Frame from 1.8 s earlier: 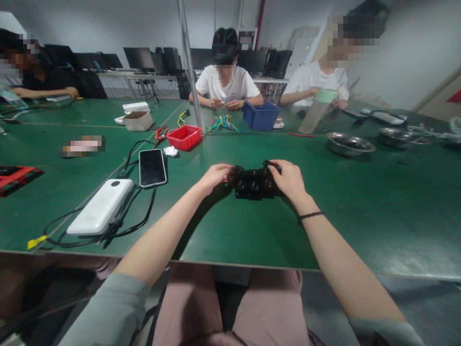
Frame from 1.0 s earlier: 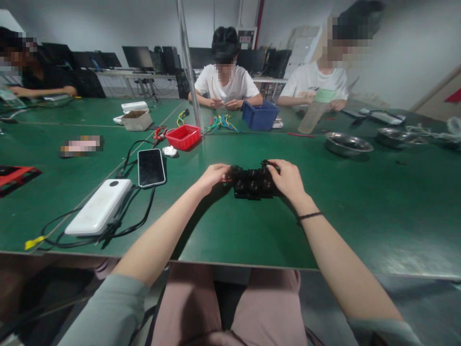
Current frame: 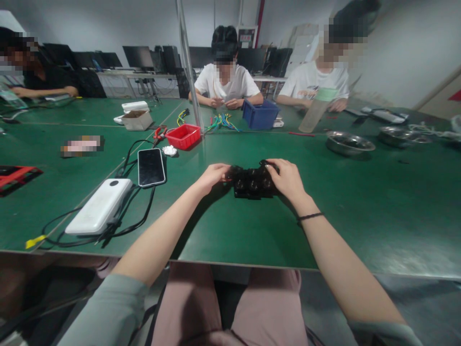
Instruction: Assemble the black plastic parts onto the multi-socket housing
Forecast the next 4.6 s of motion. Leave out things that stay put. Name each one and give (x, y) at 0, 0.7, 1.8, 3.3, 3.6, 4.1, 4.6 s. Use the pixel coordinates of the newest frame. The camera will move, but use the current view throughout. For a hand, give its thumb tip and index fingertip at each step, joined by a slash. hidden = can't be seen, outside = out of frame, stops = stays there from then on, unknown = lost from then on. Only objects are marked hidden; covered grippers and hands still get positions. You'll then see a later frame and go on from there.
right hand: (268, 165)/(263, 163) (264, 166)/(258, 164) (261, 168)/(255, 166) (259, 169)/(251, 166) (258, 169)/(251, 167) stops

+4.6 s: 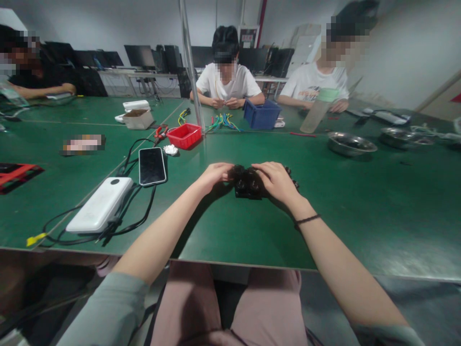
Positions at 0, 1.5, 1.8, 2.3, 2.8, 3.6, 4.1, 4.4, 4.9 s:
right hand: (257, 171)/(248, 168) (253, 173)/(249, 172) (253, 173)/(251, 175) (254, 171)/(250, 174) (252, 172)/(248, 176) (250, 176)/(248, 179) stops

